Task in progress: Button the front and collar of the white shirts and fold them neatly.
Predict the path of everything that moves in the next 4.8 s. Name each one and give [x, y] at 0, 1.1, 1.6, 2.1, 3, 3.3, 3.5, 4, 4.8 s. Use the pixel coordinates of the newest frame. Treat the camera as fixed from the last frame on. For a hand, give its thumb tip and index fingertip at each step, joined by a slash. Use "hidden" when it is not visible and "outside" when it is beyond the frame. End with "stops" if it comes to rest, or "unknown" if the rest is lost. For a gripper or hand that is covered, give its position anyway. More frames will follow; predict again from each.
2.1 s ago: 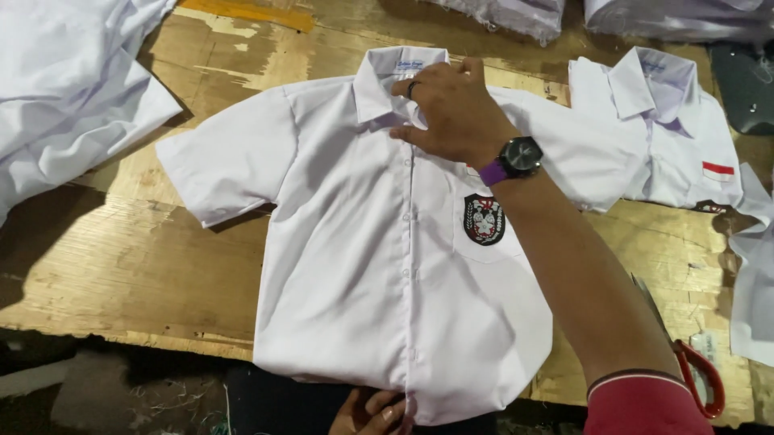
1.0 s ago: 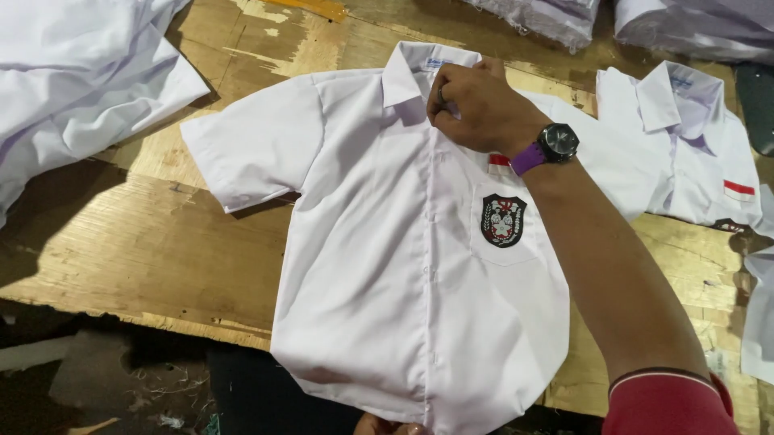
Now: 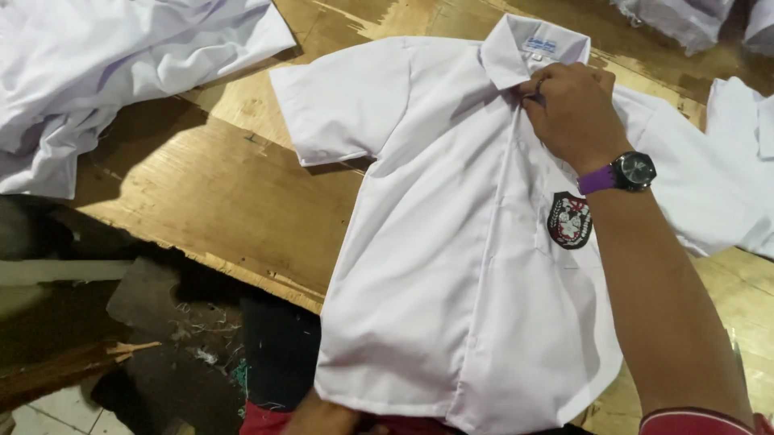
white short-sleeved school shirt with badge: [493, 217] [495, 203] [496, 210] [497, 213] [498, 225] [525, 223] [530, 229] [497, 230] [485, 232]
left hand: [362, 421]/[361, 373] [337, 397]/[297, 354] unknown
right hand: [528, 101]/[522, 97] [606, 103]/[589, 85] [561, 139]/[564, 116] [741, 190]/[752, 180] [704, 237]/[707, 212] [750, 246]/[750, 210] [762, 238]/[767, 242] [759, 236]/outside [737, 230]/outside

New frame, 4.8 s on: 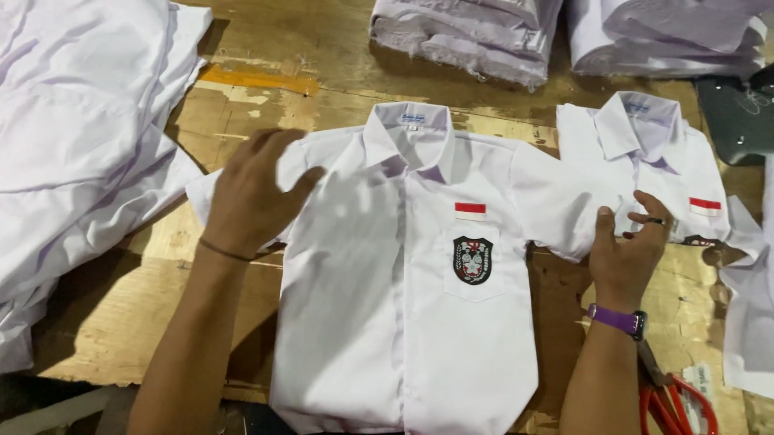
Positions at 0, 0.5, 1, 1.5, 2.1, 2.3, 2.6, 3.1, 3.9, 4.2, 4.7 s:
white short-sleeved school shirt with badge: [405, 267] [398, 271] [409, 263] [416, 249] [415, 250] [419, 254] [418, 253] [417, 255] [409, 260] [408, 266] [406, 257]
left hand: [317, 172]/[300, 135] [455, 137]/[442, 116] [445, 118]/[449, 83] [391, 155]/[393, 114] [409, 143]/[402, 134] [411, 142]/[403, 139] [415, 138]/[409, 143] [409, 130]/[406, 138] unknown
right hand: [606, 209]/[636, 194] [611, 214]/[614, 218] [619, 220]/[636, 215] [460, 149]/[448, 128] [428, 155]/[423, 150] [423, 153]/[419, 149] [422, 142]/[420, 138] [420, 139]/[419, 134] [426, 173]/[424, 146] [412, 383]/[431, 365] [422, 384]/[429, 395]

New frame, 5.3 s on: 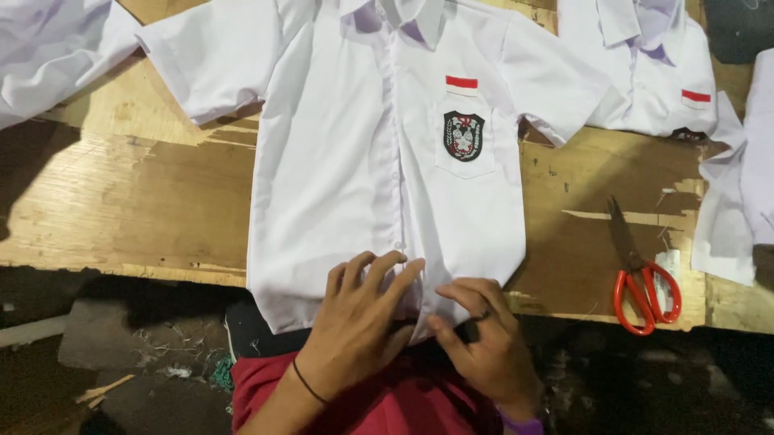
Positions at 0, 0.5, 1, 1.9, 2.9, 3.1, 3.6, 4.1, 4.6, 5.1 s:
left hand: [406, 318]/[423, 262] [418, 268]/[437, 254] [409, 307]/[436, 277] [291, 319]/[247, 284] [365, 362]/[381, 331] [247, 301]/[228, 289] [296, 314]/[297, 296] [388, 268]/[409, 249] [393, 257]/[395, 238] [389, 252]/[394, 249]
right hand: [436, 310]/[444, 284] [513, 310]/[503, 272] [524, 292]/[536, 274] [507, 338]/[516, 325] [455, 324]/[463, 337] [454, 335]/[461, 341] [460, 345]/[463, 336] [408, 273]/[412, 252] [420, 258]/[420, 262] [419, 254]/[416, 254]

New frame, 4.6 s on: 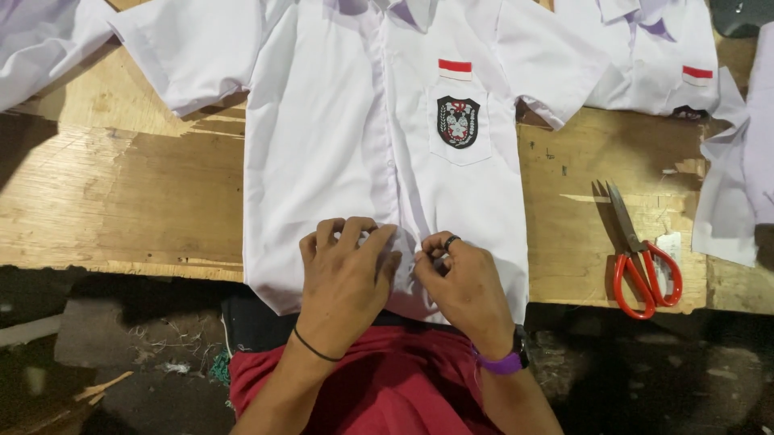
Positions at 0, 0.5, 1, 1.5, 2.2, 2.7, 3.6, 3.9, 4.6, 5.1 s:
left hand: [391, 255]/[392, 236] [387, 250]/[392, 247] [386, 263]/[390, 257] [386, 256]/[394, 254] [386, 251]/[393, 251] [395, 252]/[395, 252] [398, 253]/[398, 252] [394, 249]/[394, 245] [398, 250]/[400, 244] [406, 246]/[404, 241]
right hand: [418, 256]/[419, 259] [417, 252]/[414, 251] [406, 259]/[405, 254] [410, 258]/[406, 255] [409, 261]/[402, 258] [408, 265]/[399, 260] [406, 258]/[399, 250] [403, 260]/[405, 247] [417, 254]/[408, 248] [422, 251]/[415, 244]

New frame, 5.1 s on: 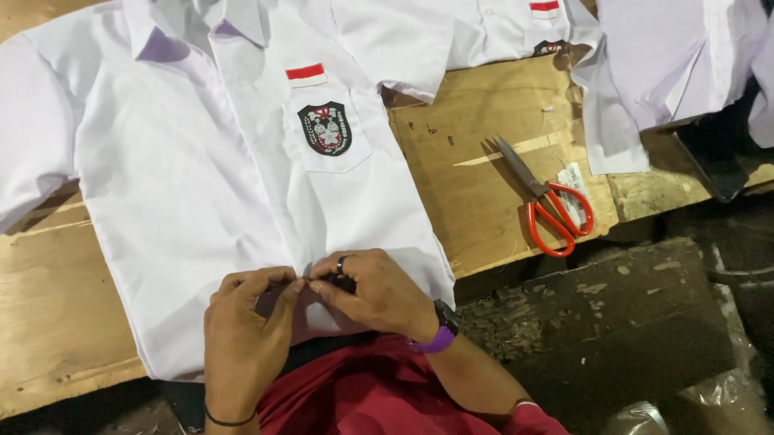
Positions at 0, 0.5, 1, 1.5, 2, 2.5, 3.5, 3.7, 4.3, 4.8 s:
white short-sleeved school shirt with badge: [252, 157] [239, 161] [237, 171] [246, 172] [250, 156] [247, 149] [232, 144] [230, 146] [226, 158] [246, 156]
left hand: [300, 283]/[299, 276] [289, 291]/[293, 284] [279, 301]/[277, 287] [274, 311]/[280, 293] [287, 308]/[270, 284] [325, 347]/[312, 320] [315, 335]/[320, 323] [319, 336]/[324, 350] [319, 339]/[322, 340] [322, 346]/[317, 325]
right hand: [311, 286]/[307, 277] [305, 289]/[302, 287] [315, 294]/[311, 285] [322, 288]/[316, 290] [313, 269]/[328, 262] [189, 47]/[182, 7] [200, 47]/[201, 15] [198, 60]/[215, 17] [204, 4]/[188, 5] [189, 7]/[192, 14]

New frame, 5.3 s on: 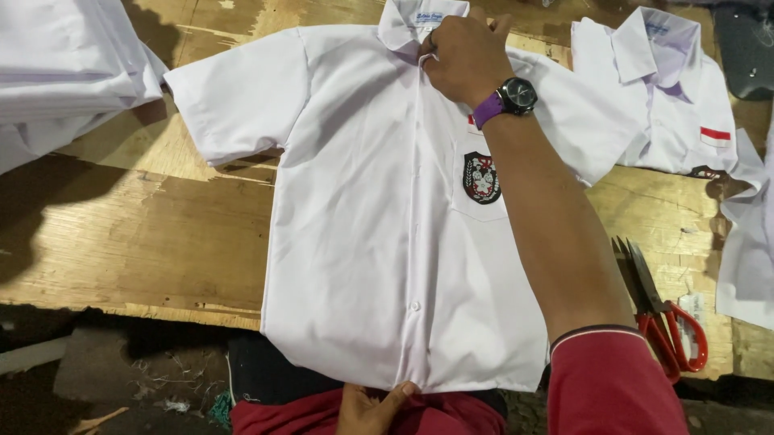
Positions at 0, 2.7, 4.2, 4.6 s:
white short-sleeved school shirt with badge: [416, 187] [424, 179] [434, 184] [428, 186]
left hand: [413, 383]/[389, 355] [411, 362]/[406, 346] [423, 328]/[421, 283] [423, 329]/[414, 283]
right hand: [431, 62]/[422, 66] [440, 265]/[412, 254] [437, 299]/[433, 292] [440, 227]/[424, 220]

